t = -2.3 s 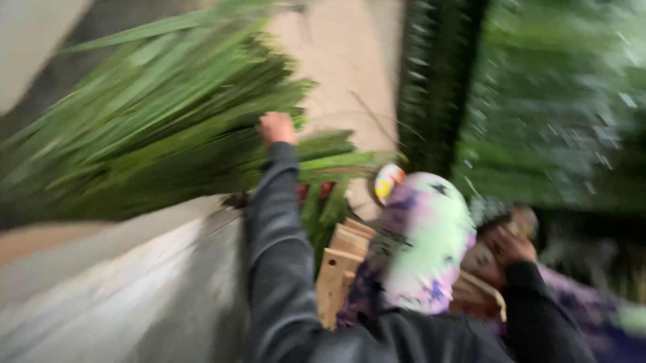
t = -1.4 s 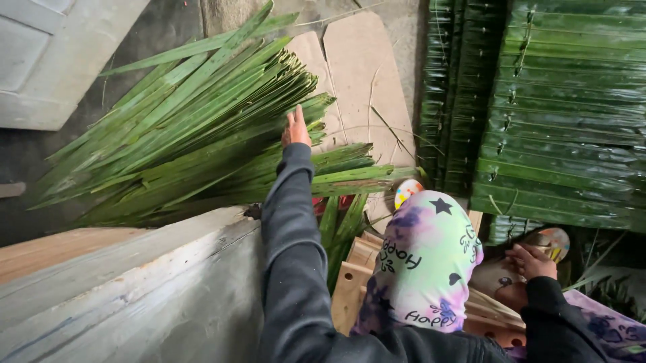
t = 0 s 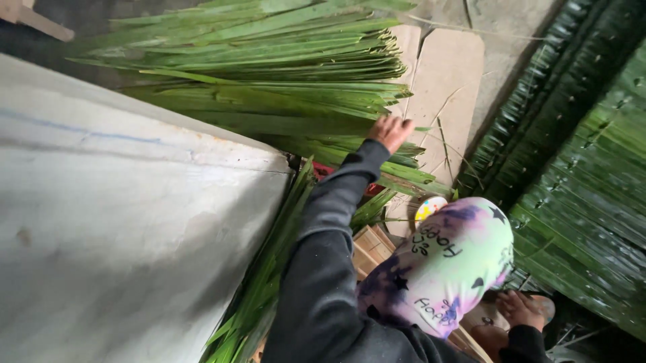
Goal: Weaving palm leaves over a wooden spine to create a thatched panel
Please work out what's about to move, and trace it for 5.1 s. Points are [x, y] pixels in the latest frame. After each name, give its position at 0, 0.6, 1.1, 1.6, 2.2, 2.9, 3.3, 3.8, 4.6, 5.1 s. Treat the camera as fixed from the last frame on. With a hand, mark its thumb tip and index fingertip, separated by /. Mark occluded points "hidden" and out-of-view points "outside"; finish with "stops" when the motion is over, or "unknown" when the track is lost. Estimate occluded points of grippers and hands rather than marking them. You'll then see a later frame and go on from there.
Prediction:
pair of long green palm leaves: [283, 121] [510, 113] [592, 276] [604, 289] [590, 273] [589, 294] [562, 291] [553, 279] [550, 283] [543, 277]
left hand: [399, 133]/[408, 120] outside outside [588, 306]/[636, 284] [563, 269]/[577, 255] [577, 311]/[589, 294] [546, 295]/[556, 283] [576, 296]/[619, 290] [553, 284]/[589, 279] [552, 283]/[586, 278]
right hand: [527, 293]/[511, 286] [581, 305]/[600, 298] [603, 307]/[618, 305] [645, 326]/[633, 320] [634, 318]/[633, 326] [622, 320]/[620, 320] [607, 311]/[604, 306] [579, 296]/[580, 292] [573, 300]/[577, 296] [555, 285]/[562, 285]

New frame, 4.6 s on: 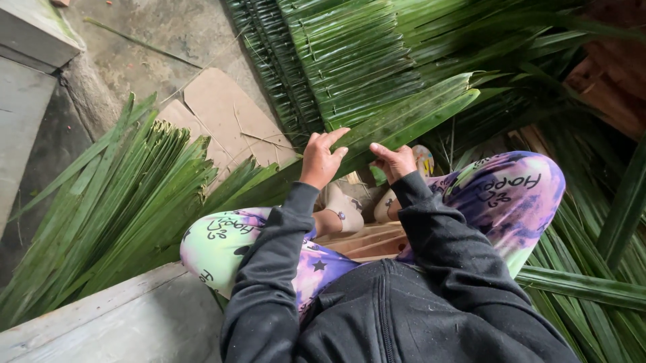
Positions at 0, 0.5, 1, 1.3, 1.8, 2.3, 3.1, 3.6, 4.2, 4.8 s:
pair of long green palm leaves: [348, 151] [348, 152] [336, 179] [334, 172] [335, 171] [340, 169] [343, 170] [347, 167] [338, 170] [338, 168]
bright green thatched leaf panel: [353, 55] [353, 55] [353, 55] [353, 55] [353, 55] [353, 55] [366, 80] [364, 51] [367, 71] [370, 78]
left hand: [346, 151]/[348, 129] [347, 151]/[349, 130] [336, 176]/[331, 166] [330, 169]/[328, 162] [330, 166]/[326, 159] [333, 162]/[330, 152] [341, 162]/[338, 156] [340, 163]/[336, 152] [332, 164]/[333, 151] [332, 166]/[331, 152]
right hand: [369, 145]/[373, 140] [363, 147]/[372, 142] [373, 162]/[385, 170] [369, 159]/[377, 166] [360, 162]/[361, 168] [363, 159]/[368, 162] [360, 156]/[367, 161] stops

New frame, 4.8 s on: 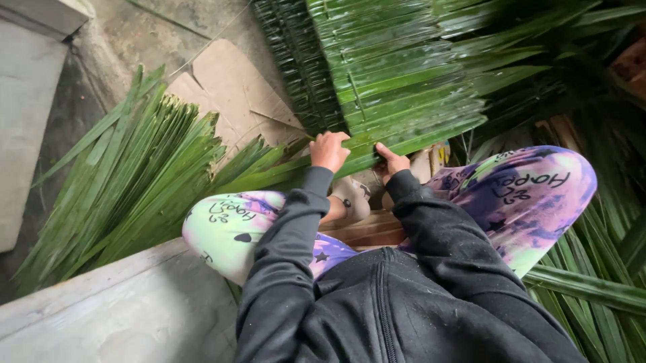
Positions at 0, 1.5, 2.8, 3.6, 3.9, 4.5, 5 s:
pair of long green palm leaves: [353, 154] [403, 139] [395, 152] hidden hidden hidden hidden
bright green thatched leaf panel: [394, 61] [382, 47] [356, 15] outside stops
left hand: [347, 152]/[347, 138] [374, 140]/[363, 143] [365, 143]/[346, 143] [362, 140]/[357, 144] [361, 146]/[359, 146] [360, 144]/[360, 143] [360, 155]/[357, 155]
right hand: [373, 141]/[383, 146] [369, 147]/[387, 153] [456, 53]/[457, 47] outside outside outside outside

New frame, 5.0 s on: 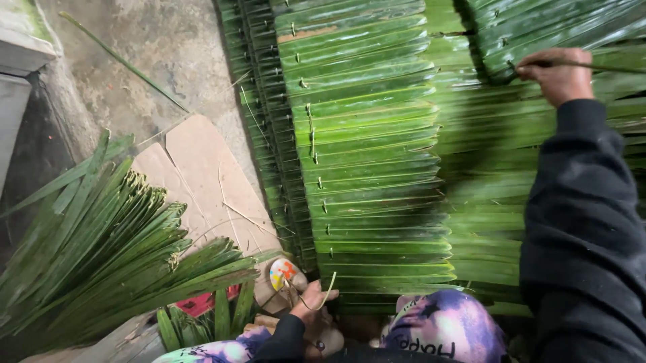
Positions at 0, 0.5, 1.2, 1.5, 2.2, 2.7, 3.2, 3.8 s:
darker green thatched leaf panel: [545, 25] [545, 25] [545, 25] [545, 25] [540, 37] [532, 46] [529, 57] [544, 56]
thin stitching strip: [580, 66] [573, 101] [564, 103] [550, 100] hidden hidden hidden hidden
right hand: [518, 68]/[520, 61] [545, 65]/[528, 69] [539, 70]/[519, 67] [533, 67]/[526, 70] [513, 68]/[526, 70] [526, 68]/[534, 71] [538, 59]/[542, 69] [564, 51]/[570, 57]

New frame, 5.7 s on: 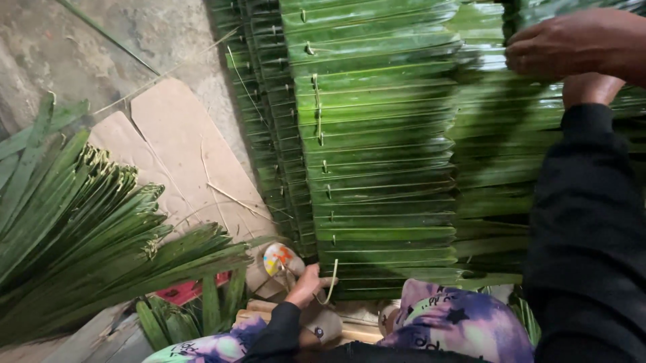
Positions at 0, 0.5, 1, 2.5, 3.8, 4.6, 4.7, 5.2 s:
darker green thatched leaf panel: [560, 6] [607, 13] [503, 23] [466, 47] [454, 57] [455, 65] stops
thin stitching strip: hidden hidden hidden [435, 48] [396, 125] [405, 88] [380, 90] [351, 92]
left hand: [338, 281]/[332, 277] [339, 280]/[335, 276] [335, 278]/[324, 274] [397, 111]/[394, 105] [398, 110]/[396, 116] [395, 126]/[392, 130] [386, 122]/[387, 128] [368, 106]/[375, 114]
right hand: [564, 53]/[536, 53] [572, 39]/[561, 52] [466, 112]/[467, 130] [403, 113]/[405, 107] [397, 122]/[397, 123] [398, 117]/[397, 117] [398, 119]/[398, 120] [418, 139]/[420, 128]

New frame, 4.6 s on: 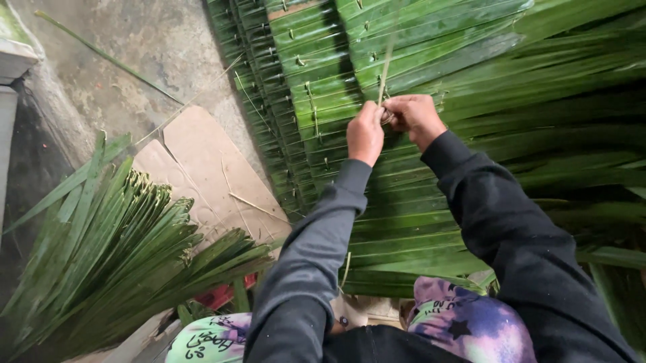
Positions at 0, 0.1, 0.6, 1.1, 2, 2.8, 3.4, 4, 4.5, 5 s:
thin stitching strip: [385, 73] [361, 78] [329, 80] [334, 61] [374, 80] [375, 94] [360, 85] [368, 98] [327, 68] [348, 80]
left hand: [379, 108]/[378, 113] [370, 105]/[372, 111] [345, 89]/[353, 96] [355, 91]/[362, 98] [379, 106]/[379, 110] [382, 118]/[381, 120] [380, 113]/[379, 118] [366, 114]/[364, 111] [365, 116]/[365, 120] [367, 133]/[363, 137]
right hand: [383, 101]/[384, 101] [382, 102]/[384, 103] [403, 117]/[404, 107] [386, 114]/[389, 94] [381, 110]/[379, 109] [382, 109]/[381, 113] [381, 112]/[378, 111] [375, 114]/[377, 111] [371, 123]/[372, 119] [368, 126]/[373, 128]

